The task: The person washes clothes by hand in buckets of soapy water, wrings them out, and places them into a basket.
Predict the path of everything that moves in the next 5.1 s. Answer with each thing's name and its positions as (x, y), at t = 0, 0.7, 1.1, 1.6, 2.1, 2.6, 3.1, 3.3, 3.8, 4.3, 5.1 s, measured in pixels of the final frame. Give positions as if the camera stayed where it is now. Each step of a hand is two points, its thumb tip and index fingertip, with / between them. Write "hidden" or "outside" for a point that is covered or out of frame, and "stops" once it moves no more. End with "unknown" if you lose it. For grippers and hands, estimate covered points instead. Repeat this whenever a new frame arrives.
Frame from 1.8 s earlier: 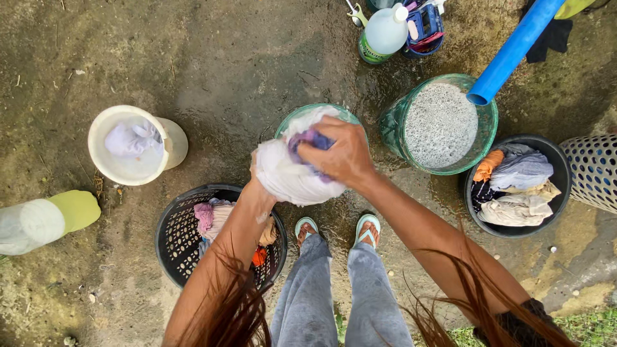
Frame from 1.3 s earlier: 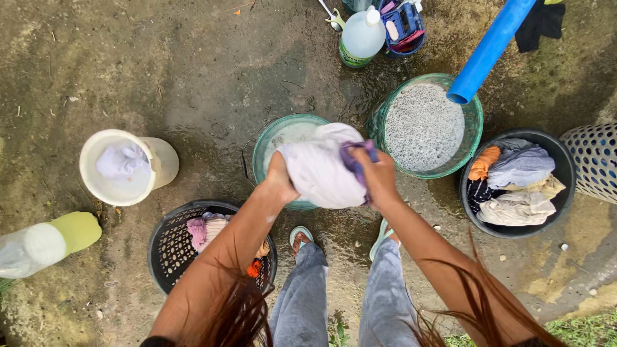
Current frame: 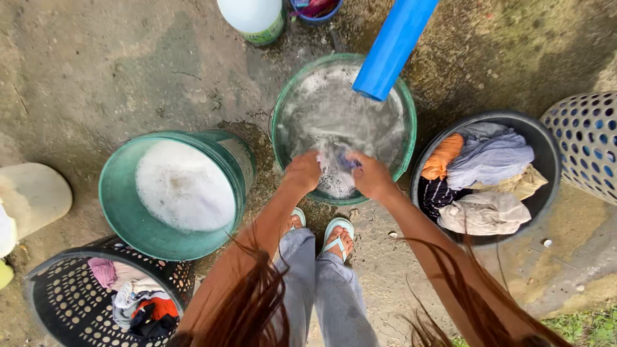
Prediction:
white shirt with purple trim: (335, 169) (326, 150) (331, 174) (389, 163) (348, 175) (338, 172) (335, 165) (281, 201) (324, 210) (523, 185) (499, 155)
left hand: (319, 166)/(316, 159) (333, 171)/(322, 139) (306, 203)/(306, 149) (360, 213)/(367, 159) (297, 252)/(339, 147) (297, 125)/(304, 102) (278, 154)/(303, 132) (328, 161)/(344, 163) (359, 182)/(342, 186) (460, 172)/(440, 186) (312, 159)/(316, 150)
right hand: (355, 171)/(349, 159) (327, 170)/(332, 155) (336, 162)/(335, 172) (472, 192)/(439, 189) (369, 160)/(335, 152) (387, 176)/(349, 168) (401, 124)/(380, 115) (265, 260)/(286, 254) (294, 284)/(302, 277) outside (339, 144)/(338, 136)

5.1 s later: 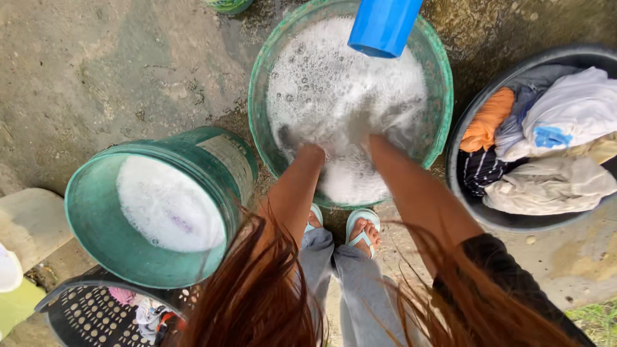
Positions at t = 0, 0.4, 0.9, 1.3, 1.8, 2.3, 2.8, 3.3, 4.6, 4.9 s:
small pale blue patterned cloth: hidden (351, 183) (388, 180) (310, 168) (337, 220) (571, 110) stops
small purple cloth: hidden hidden hidden hidden hidden hidden hidden (210, 184) (165, 219) (218, 208)
left hand: (319, 160)/(322, 148) (304, 176)/(308, 147) (420, 219)/(400, 205) (256, 166)/(285, 156) (352, 210)/(375, 196) (445, 181)/(441, 170) (272, 229)/(290, 217) (155, 328)/(166, 316) (71, 255)/(95, 247) (167, 188)/(192, 192)
right hand: (348, 139)/(347, 128) (367, 264)/(349, 239) (446, 199)/(401, 192) (252, 177)/(268, 205) (312, 294)/(325, 274) outside (346, 185)/(330, 175) (213, 186)/(201, 179) (157, 192)/(161, 200) (200, 218)/(214, 196)

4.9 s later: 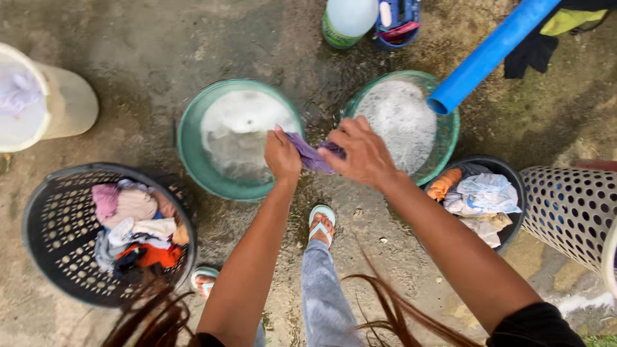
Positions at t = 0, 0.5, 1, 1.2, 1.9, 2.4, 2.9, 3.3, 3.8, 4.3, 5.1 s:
small purple cloth: (312, 154) (374, 151) (426, 161) (438, 156) (419, 161) (439, 208) stops
bunch of gray, black and tan clothes: hidden hidden hidden hidden hidden hidden (101, 277) (120, 263) (116, 271) (26, 292) (208, 140)
beige garment: (134, 205) (134, 205) (134, 205) (134, 205) (134, 205) (134, 205) (134, 205) (134, 205) (111, 235) (61, 202) (285, 129)
bunch of orange, white and peach clothes: (155, 243) (155, 243) (155, 243) (155, 243) (155, 243) (155, 243) (155, 243) (171, 231) (146, 231) (155, 227) (262, 142)
left hand: (285, 127)/(291, 138) (360, 172)/(358, 163) (438, 170)/(443, 148) (508, 151)/(506, 127) (495, 140)/(487, 151) (441, 161)/(430, 157) (183, 215)/(186, 205) (169, 257)/(133, 242) (152, 271)/(140, 261) (128, 271)/(105, 275) (264, 165)/(259, 155)
right hand: (329, 150)/(338, 142) (391, 156)/(390, 164) (460, 181)/(477, 162) (465, 175)/(483, 155) (509, 210)/(512, 192) (496, 217)/(498, 205) (186, 211)/(181, 212) (179, 232)/(162, 196) (155, 230)/(155, 220) (176, 244)/(174, 225) (278, 158)/(274, 146)

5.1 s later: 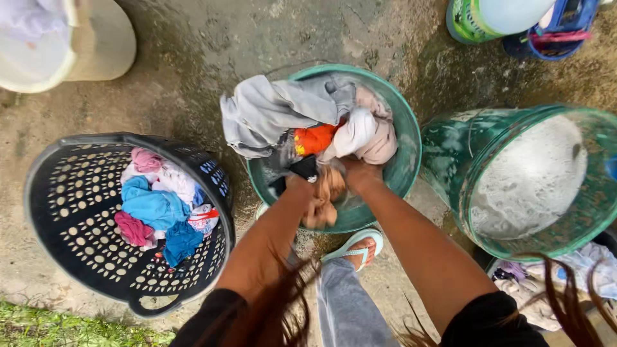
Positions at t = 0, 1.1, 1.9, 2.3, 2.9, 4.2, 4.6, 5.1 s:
bunch of gray, black and tan clothes: (280, 120) (329, 145) (334, 143) (321, 228) (379, 306) (402, 272) (409, 331) (446, 282)
bunch of orange, white and peach clothes: (335, 136) hidden hidden (327, 157) stops
left hand: (329, 165)/(325, 150) (290, 158)/(286, 116) (332, 195)/(322, 195) (356, 325)/(344, 266) (339, 250)/(368, 181) (269, 140)/(327, 133) (433, 140)/(484, 176) (467, 217)/(460, 241)
right hand: (349, 163)/(348, 146) (362, 208)/(375, 179) (375, 217)/(368, 211) (357, 304)/(355, 255) outside outside/(512, 208) unknown

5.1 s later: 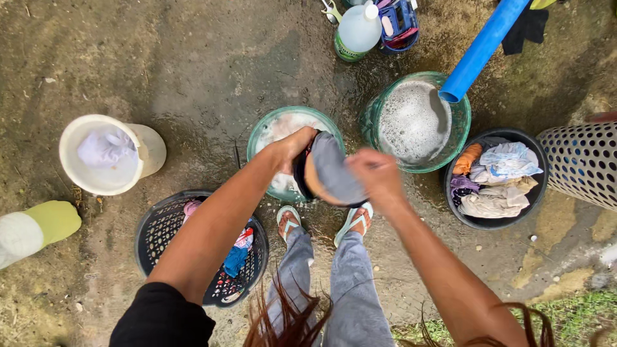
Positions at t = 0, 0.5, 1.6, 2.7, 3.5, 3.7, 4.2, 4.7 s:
bunch of gray, black and tan clothes: (328, 171) (404, 128) stops
beige garment: (286, 130) (286, 130) (312, 168) (303, 146) (302, 176) (330, 173) (428, 108) (428, 108)
bunch of orange, white and peach clothes: (289, 124) (289, 124) (289, 124) (289, 124) (289, 124) (289, 124) (289, 124) (294, 141)
left hand: (327, 144)/(334, 156) (282, 156)/(290, 150) (324, 183)/(306, 144) (265, 126)/(293, 119) (314, 163)/(317, 162) (327, 155)/(330, 146) (276, 144)/(278, 142) (296, 174)/(291, 173)
right hand: (358, 169)/(356, 169) (353, 135)/(347, 132) (385, 159)/(383, 156) (337, 118)/(301, 130) (253, 216)/(252, 209) (301, 203)/(297, 199) (332, 137)/(326, 134) (307, 159)/(309, 155)

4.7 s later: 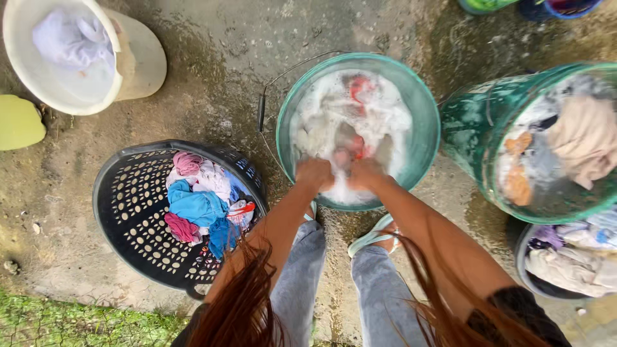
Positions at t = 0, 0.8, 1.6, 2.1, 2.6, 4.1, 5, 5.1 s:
bunch of gray, black and tan clothes: (530, 159) (530, 159) (530, 159) (530, 159) (530, 159) (530, 159) outside outside
bunch of orange, white and peach clothes: (352, 145) (326, 119) hidden hidden hidden outside hidden hidden
left hand: (330, 175)/(323, 170) (334, 172)/(330, 140) (357, 254)/(344, 170) outside (223, 189)/(266, 99) (491, 191)/(480, 183) outside outside
right hand: (353, 160)/(357, 153) (359, 131)/(356, 133) outside/(506, 260) (429, 166)/(368, 158) (434, 134)/(354, 133) (545, 202)/(568, 173) outside outside

